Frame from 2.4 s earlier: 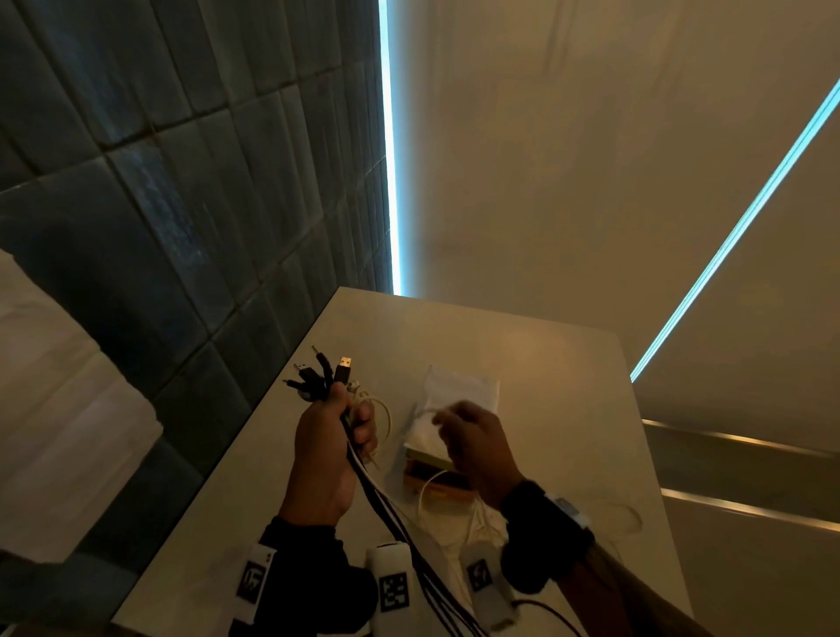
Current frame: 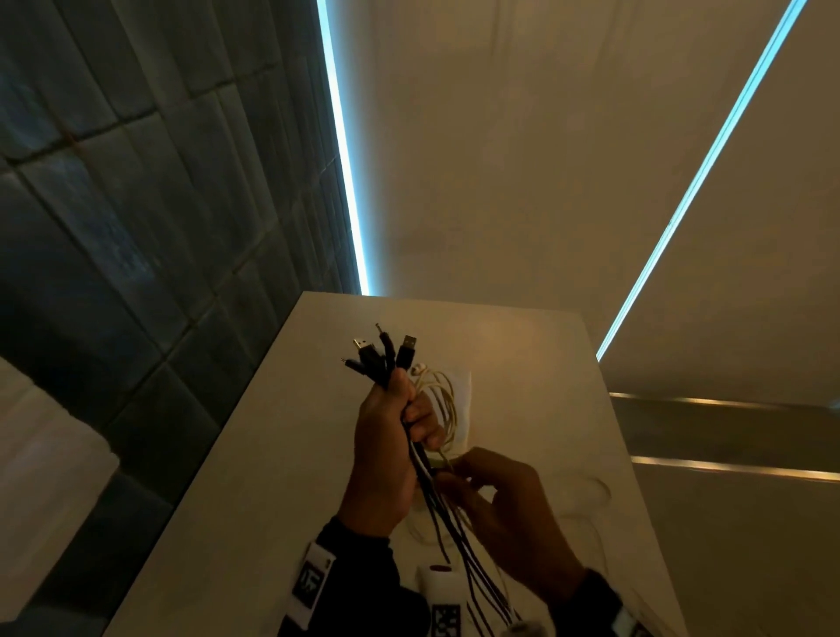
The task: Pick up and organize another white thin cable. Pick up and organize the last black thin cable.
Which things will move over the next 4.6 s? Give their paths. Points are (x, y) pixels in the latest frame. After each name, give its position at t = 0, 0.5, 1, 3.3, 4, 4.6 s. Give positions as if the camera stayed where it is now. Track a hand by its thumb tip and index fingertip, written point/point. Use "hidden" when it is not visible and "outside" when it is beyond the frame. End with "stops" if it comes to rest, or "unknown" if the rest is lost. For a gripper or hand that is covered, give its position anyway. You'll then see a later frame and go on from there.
bundle of black and white cables: (417, 453) (340, 455) (393, 450) (336, 458) (336, 470) (389, 465)
thin white USB cable: (584, 506) (584, 506) (584, 506) (584, 506) (483, 485) (427, 460)
left hand: (401, 371)/(404, 404) (312, 372)/(339, 380) (370, 363)/(377, 390) (308, 353)/(318, 373) (315, 374)/(326, 394) (401, 373)/(414, 401)

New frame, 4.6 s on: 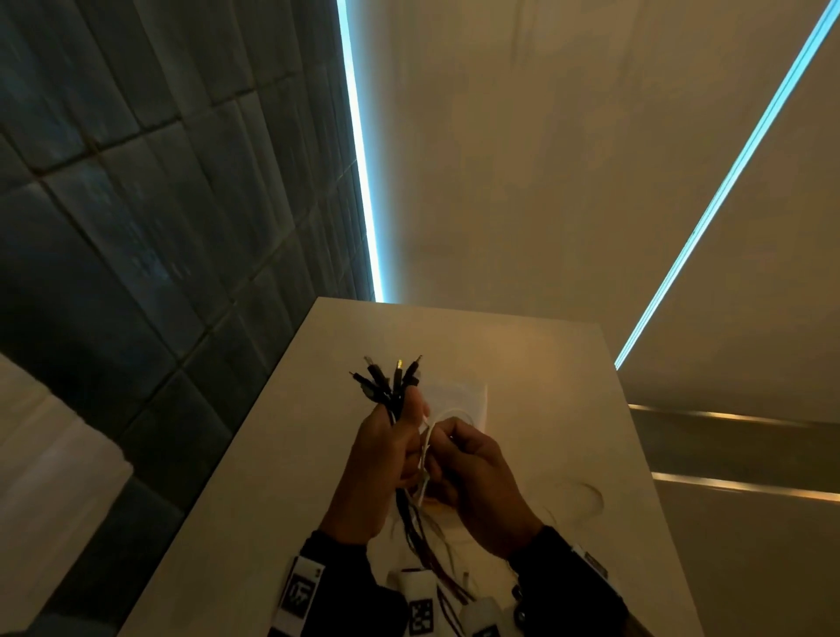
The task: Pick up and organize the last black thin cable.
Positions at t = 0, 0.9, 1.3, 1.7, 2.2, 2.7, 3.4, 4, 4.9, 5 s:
bundle of black and white cables: (404, 489) (411, 468) (382, 474) (371, 481) (415, 469) (367, 472) (428, 484) (382, 478) (435, 485) hidden
thin white USB cable: (453, 506) (469, 527) (474, 514) (465, 503) (480, 515) (462, 484) (524, 485) (504, 472) (524, 465) hidden
left hand: (419, 392)/(431, 421) (398, 384)/(418, 404) (366, 379)/(374, 406) (349, 379)/(362, 403) (402, 385)/(421, 411) (327, 375)/(342, 394) (431, 402)/(455, 415) (348, 388)/(353, 408) (440, 405)/(447, 428) unknown
right hand: (434, 431)/(427, 450) (423, 459)/(421, 463) (444, 471)/(442, 482) (477, 503)/(481, 526) (440, 463)/(443, 478) (485, 481)/(494, 515) (484, 441)/(478, 460) (802, 543)/(802, 568) (583, 503)/(571, 521) unknown

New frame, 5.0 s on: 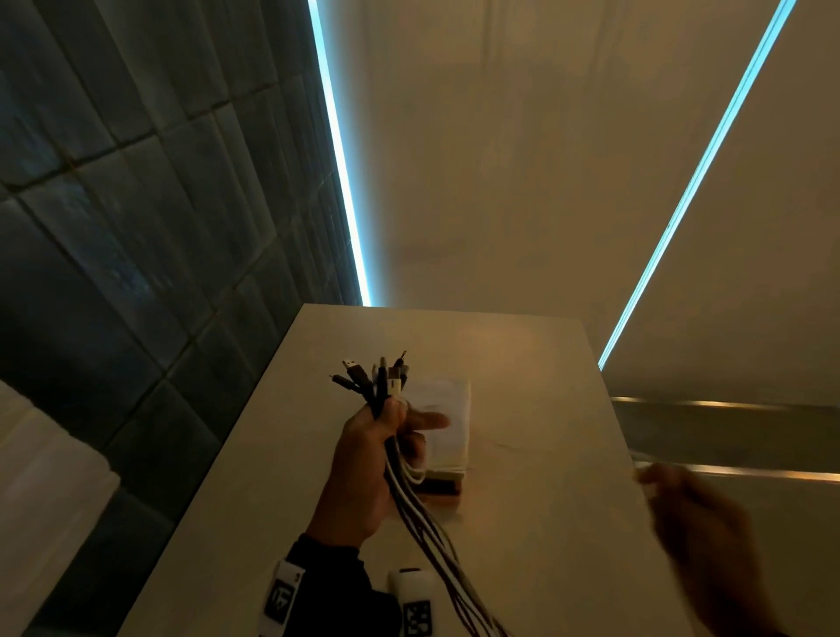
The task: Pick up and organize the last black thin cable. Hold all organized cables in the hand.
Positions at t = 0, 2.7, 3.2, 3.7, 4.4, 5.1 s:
bundle of black and white cables: hidden (427, 395) (467, 436) (488, 500) (491, 475) (461, 417)

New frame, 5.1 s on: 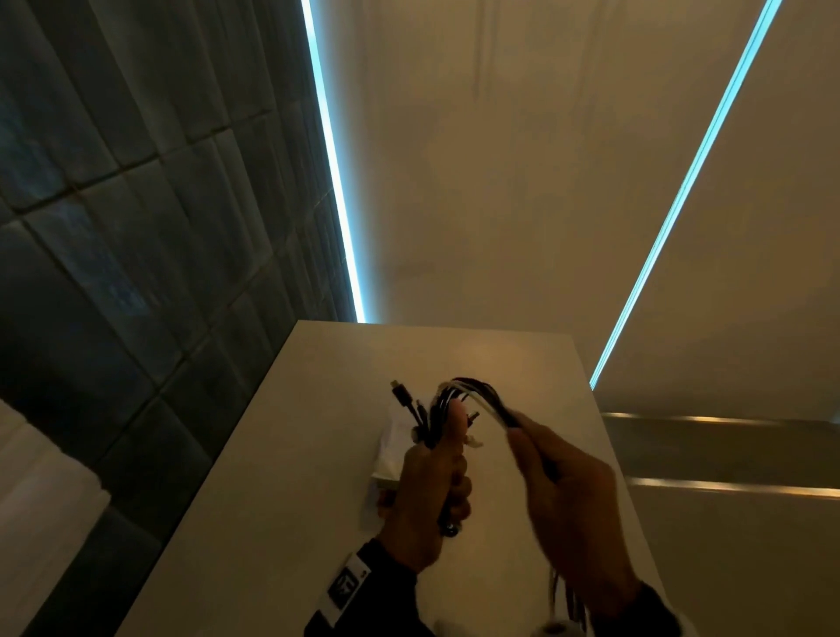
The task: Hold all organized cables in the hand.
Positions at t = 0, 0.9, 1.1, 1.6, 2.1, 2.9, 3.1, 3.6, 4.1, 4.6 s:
bundle of black and white cables: (449, 431) (438, 413) (442, 404) (411, 468) (471, 469) (434, 443) (431, 439) (449, 421) (373, 409) (411, 405)
left hand: (464, 408)/(446, 463) (439, 343)/(443, 385) (462, 345)/(452, 371) (428, 382)/(402, 416) (518, 484)/(518, 473) (467, 417)/(427, 445) (456, 404)/(430, 438) (491, 408)/(496, 419) (381, 344)/(360, 376) (434, 365)/(423, 389)
right hand: (510, 435)/(497, 413) (524, 486)/(495, 480) (486, 460)/(471, 501) (569, 539)/(585, 562) (508, 411)/(513, 416) (551, 439)/(555, 482) (565, 445)/(539, 463) (457, 478)/(455, 483) (505, 558)/(498, 586) (474, 483)/(482, 535)

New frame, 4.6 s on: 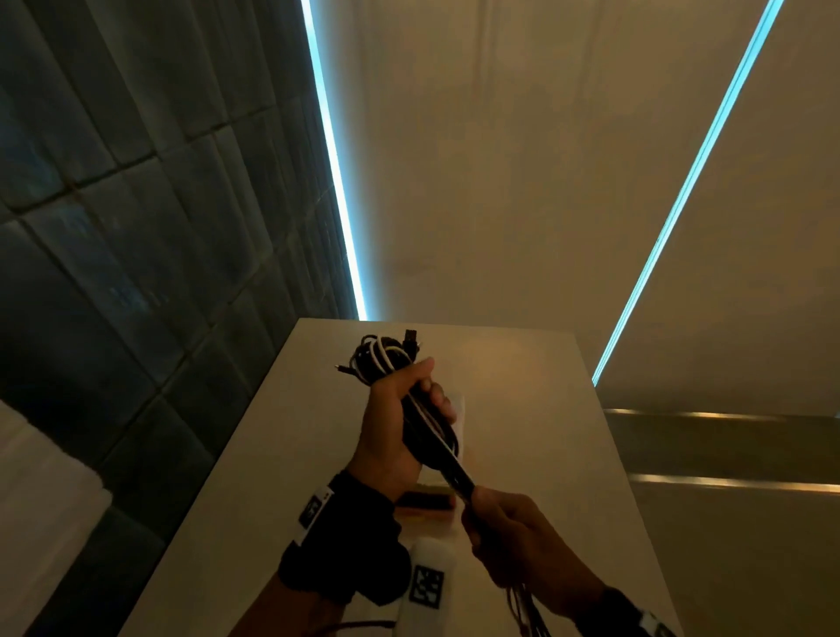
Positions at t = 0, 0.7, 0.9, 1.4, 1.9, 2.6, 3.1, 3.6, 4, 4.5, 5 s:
bundle of black and white cables: (412, 405) (442, 495) (461, 514) (447, 520) (429, 481) (442, 465) (393, 434) (420, 491) (443, 502) (431, 511) (422, 476)
left hand: (435, 365)/(424, 389) (488, 471)/(478, 502) (502, 507)/(516, 487) (503, 503)/(492, 521) (473, 450)/(456, 480) (469, 437)/(472, 427) (406, 393)/(402, 405) (467, 486)/(462, 475) (485, 484)/(501, 472) (473, 509)/(474, 500) (455, 437)/(443, 458)
right hand: (476, 483)/(484, 536) (542, 425)/(566, 449) (512, 426)/(522, 438) (509, 440)/(515, 455) (563, 458)/(525, 457) (467, 457)/(452, 457) (467, 511)/(441, 535) (516, 470)/(533, 496) (488, 408)/(497, 436) (494, 445)/(484, 448) (497, 433)/(483, 457)

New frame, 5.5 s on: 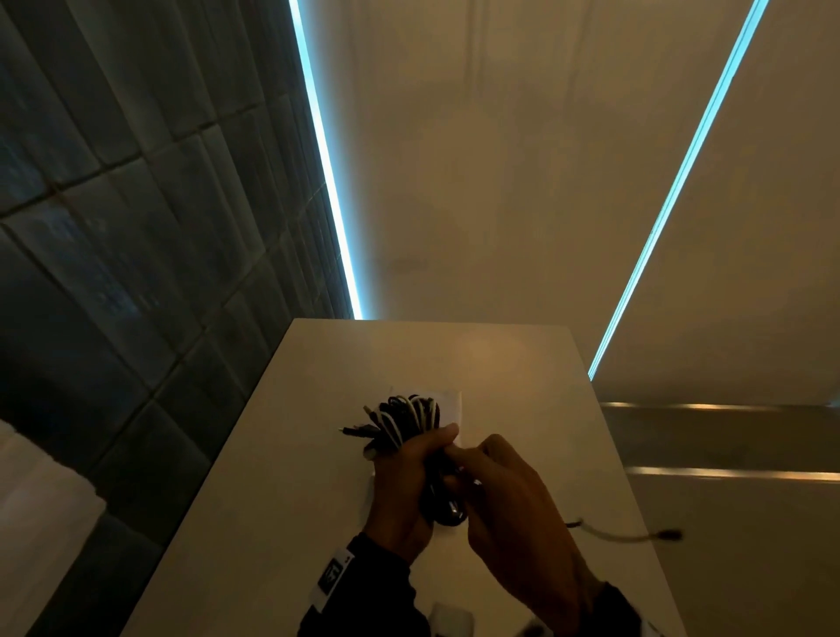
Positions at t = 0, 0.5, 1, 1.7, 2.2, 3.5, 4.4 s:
bundle of black and white cables: (420, 453) (382, 434) (442, 483) (416, 471) (398, 474) (414, 505) (421, 463)
left hand: (452, 430)/(450, 429) (405, 391)/(394, 415) (479, 474)/(490, 449) (461, 458)/(434, 478) (430, 444)/(416, 459) (456, 518)/(464, 496) (455, 438)/(463, 426)
right hand: (448, 479)/(440, 469) (468, 545)/(463, 587) (472, 408)/(485, 437) (484, 455)/(489, 459) (517, 477)/(522, 467) (465, 464)/(449, 466) (435, 494)/(426, 443)

